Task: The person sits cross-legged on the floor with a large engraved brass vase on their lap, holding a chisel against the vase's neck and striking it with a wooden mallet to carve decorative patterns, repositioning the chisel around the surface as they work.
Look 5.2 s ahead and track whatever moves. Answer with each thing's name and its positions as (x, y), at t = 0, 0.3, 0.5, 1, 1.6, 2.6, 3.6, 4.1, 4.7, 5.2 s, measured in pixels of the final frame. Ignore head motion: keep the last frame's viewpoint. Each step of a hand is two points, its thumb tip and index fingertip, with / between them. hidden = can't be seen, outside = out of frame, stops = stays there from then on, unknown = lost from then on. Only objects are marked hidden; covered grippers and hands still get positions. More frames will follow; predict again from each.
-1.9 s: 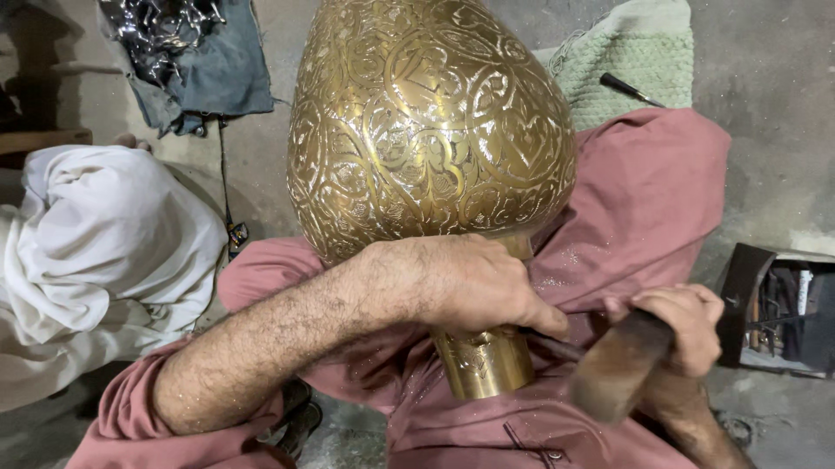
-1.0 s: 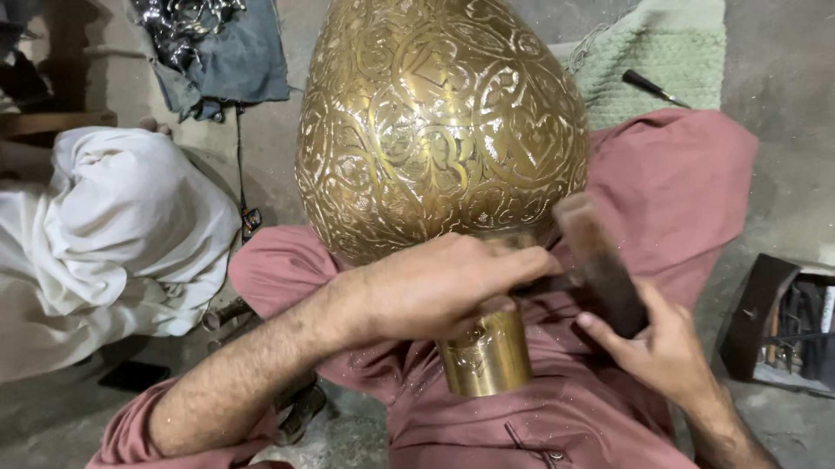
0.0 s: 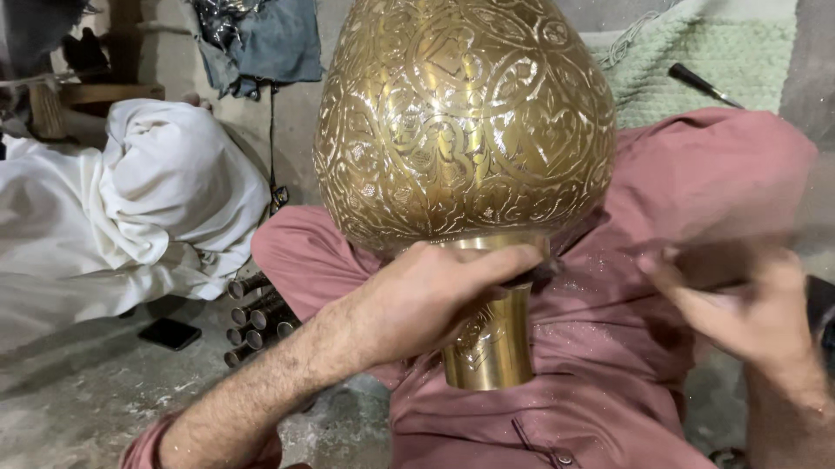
engraved brass vase: (466, 143) (464, 139) (463, 136) (455, 144) (459, 136) (457, 138) (464, 134) (452, 131) (457, 128) (460, 126)
wooden mallet stick: (731, 258) (617, 211) (576, 191) (444, 272) (536, 198) (792, 314) (506, 231) (428, 261) (536, 174) (709, 168)
small metal chisel: (528, 274) (473, 267) (447, 275) (454, 275) (462, 274) (574, 308) hidden hidden (403, 280) (446, 285)
left hand: (486, 300)/(533, 260) (480, 290)/(482, 239) (461, 297)/(453, 255) (465, 317)/(410, 302) (475, 298)/(466, 269) (524, 302)/(590, 291) (462, 311)/(439, 295) (468, 311)/(442, 279) (426, 287)/(398, 264) (473, 304)/(444, 272)
right hand: (664, 278)/(693, 245) (664, 237)/(663, 201) (636, 210)/(628, 152) (549, 229)/(531, 179) (619, 201)/(595, 148) (659, 277)/(694, 266) (590, 224)/(562, 152) (526, 170)/(507, 141) (602, 162)/(589, 128) (676, 238)/(686, 202)

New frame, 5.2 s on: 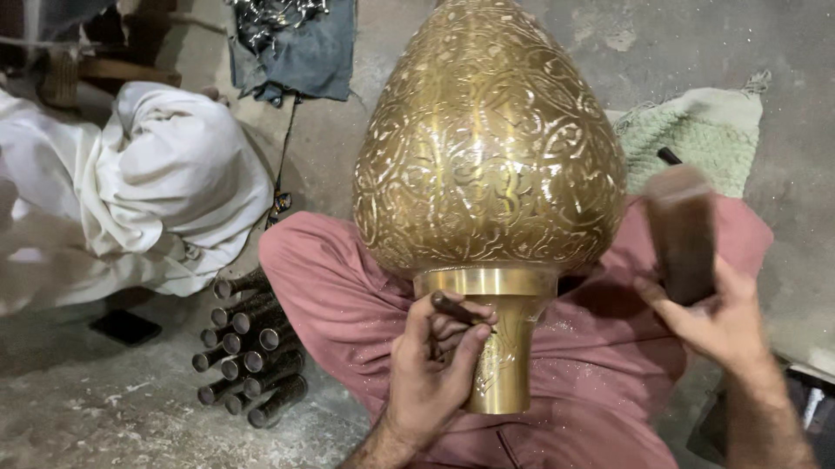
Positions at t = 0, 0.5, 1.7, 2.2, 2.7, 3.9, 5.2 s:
engraved brass vase: (489, 169) (487, 168) (489, 170) (489, 183) (487, 176) (491, 192) (484, 196)
wooden mallet stick: (682, 237) (445, 287) (454, 247) (552, 259) (553, 259) (555, 311) (595, 253)
small metal chisel: (457, 310) hidden (461, 310) (493, 310) (491, 309) hidden (500, 308)
left hand: (479, 331)/(456, 297) (461, 349)/(434, 325) (477, 335)/(467, 308) (498, 330)/(493, 306) (497, 334)/(483, 302) (487, 378)/(473, 339) (503, 343)/(494, 295)
right hand: (650, 294)/(661, 263) (593, 276)/(570, 235) (602, 267)/(576, 222) (636, 268)/(614, 221) (639, 268)/(616, 222) (620, 259)/(609, 214) (637, 270)/(635, 218)

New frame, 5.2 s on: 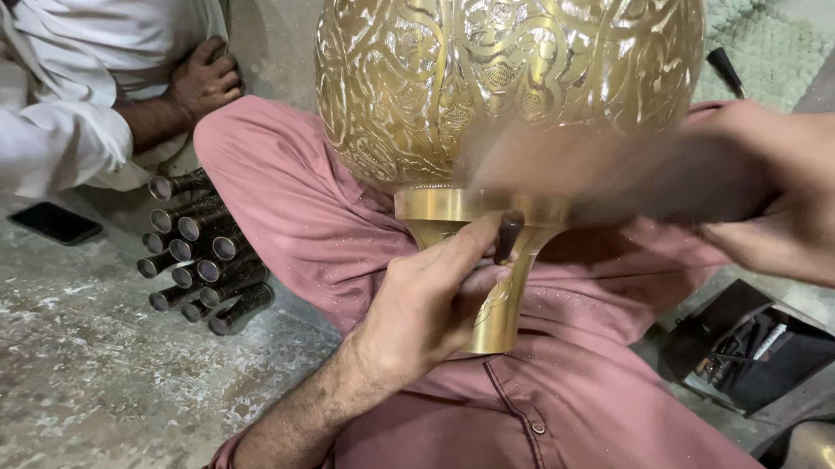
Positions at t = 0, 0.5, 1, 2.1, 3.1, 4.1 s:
engraved brass vase: (506, 85) (499, 73) stops
wooden mallet stick: (620, 176) (752, 64) (661, 148) (621, 165) (558, 338) (555, 200)
left hand: (504, 277)/(502, 221) (510, 281)/(511, 221) (513, 278)/(513, 220) (507, 278)/(493, 223) (472, 335)/(450, 312) (477, 297)/(479, 267)
right hand: (666, 200)/(682, 135) (672, 188)/(693, 149) (694, 188)/(691, 140) (694, 192)/(686, 143) (660, 282)/(651, 211) (660, 203)/(647, 131)

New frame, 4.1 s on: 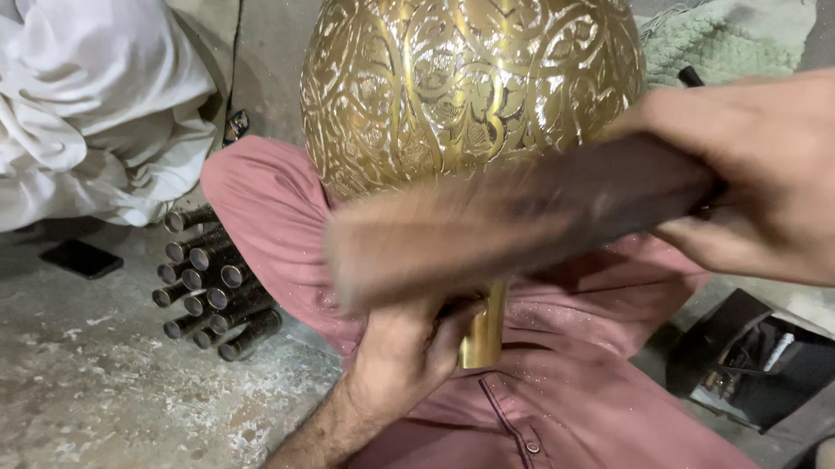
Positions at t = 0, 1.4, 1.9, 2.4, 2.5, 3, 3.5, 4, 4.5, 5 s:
wooden mallet stick: (528, 219) (709, 289) (664, 274) (732, 116) (593, 231) (556, 237) (545, 247) (604, 220) (727, 291) (701, 303)
small metal chisel: hidden (581, 289) (571, 277) (503, 263) (495, 283) (506, 278) (517, 273) (529, 267) (583, 297) (586, 308)
left hand: (463, 314)/(462, 286) (510, 285)/(544, 276) (509, 299)/(545, 278) (484, 310)/(496, 251) (483, 318)/(498, 274) (476, 308)/(470, 279) (463, 329)/(474, 303) (507, 299)/(529, 253) (533, 297)/(563, 288) (528, 306)/(580, 291)
right hand: (626, 217)/(605, 152) (617, 314)/(636, 296) (592, 304)/(620, 284) (667, 242)/(659, 187) (661, 243)/(649, 183) (624, 235)/(618, 174) (654, 253)/(616, 181) (660, 260)/(648, 206) (625, 317)/(643, 296) (630, 327)/(648, 318)

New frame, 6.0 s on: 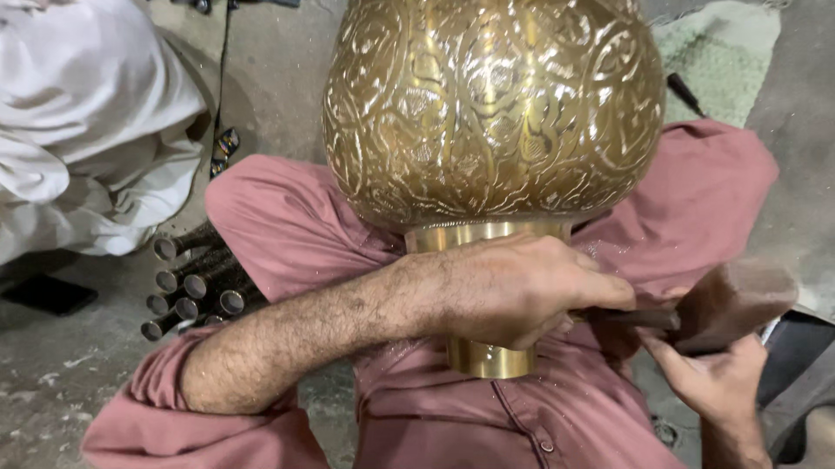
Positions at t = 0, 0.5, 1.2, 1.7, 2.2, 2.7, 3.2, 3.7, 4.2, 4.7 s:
wooden mallet stick: (731, 306) (640, 271) (749, 342) (689, 305) (759, 243) (728, 201) (775, 246) outside outside (697, 225)
small metal chisel: (626, 317) (621, 317) (624, 331) (623, 337) (443, 267) (490, 254) (564, 292) (566, 293) (586, 300) (515, 268)
left hand: (578, 299)/(652, 299) (536, 314)/(593, 306) (560, 315)/(633, 309) (558, 322)/(610, 327) (464, 300)/(465, 265) (485, 291)/(489, 251) (503, 292)/(551, 268) (511, 296)/(555, 273) (518, 292)/(571, 272) (492, 289)/(506, 257)
right hand: (644, 331)/(666, 309) (622, 315)/(646, 290) (654, 338)/(692, 320) (636, 331)/(659, 312) (667, 284)/(687, 275) (703, 251)/(747, 202) (744, 290)/(778, 260) (771, 301)/(805, 334) (771, 311)/(811, 326) (712, 253)/(741, 224)

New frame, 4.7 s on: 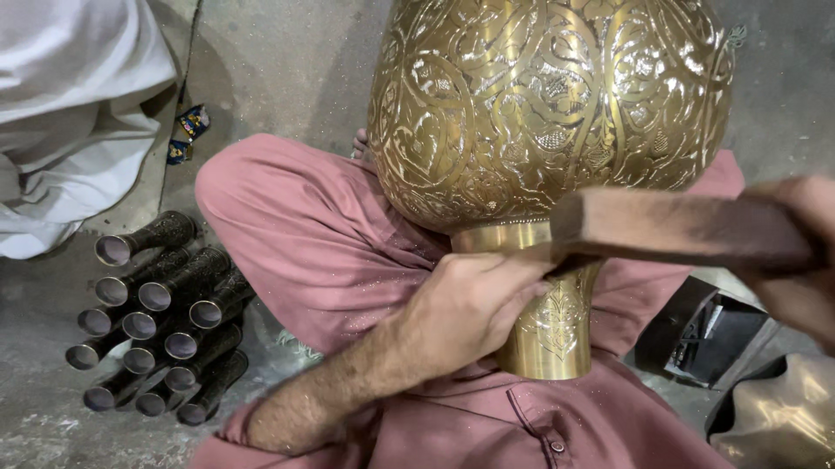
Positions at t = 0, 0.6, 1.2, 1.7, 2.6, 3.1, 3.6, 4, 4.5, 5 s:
wooden mallet stick: (685, 228) (599, 187) (642, 199) (675, 187) (708, 217) (725, 232) (649, 216) (680, 158) (648, 221) (785, 357)
small metal chisel: (564, 267) (518, 249) (542, 260) (535, 255) (590, 282) (559, 264) (539, 273) (538, 263) (542, 274) (605, 360)
left hand: (537, 289)/(554, 257) (527, 283)/(510, 253) (536, 287)/(536, 263) (536, 292)/(529, 259) (540, 302)/(577, 264) (540, 301)/(553, 256) (531, 305)/(536, 269) (528, 300)/(528, 260) (531, 307)/(534, 264) (527, 319)/(600, 339)
right hand: (699, 253)/(724, 227) (648, 203)/(658, 145) (702, 219)/(700, 165) (707, 218)/(701, 164) (721, 261)/(741, 222) (704, 257)/(730, 223) (687, 235)/(699, 183) (695, 233)/(679, 179) (699, 237)/(700, 189) (709, 311)/(723, 275)

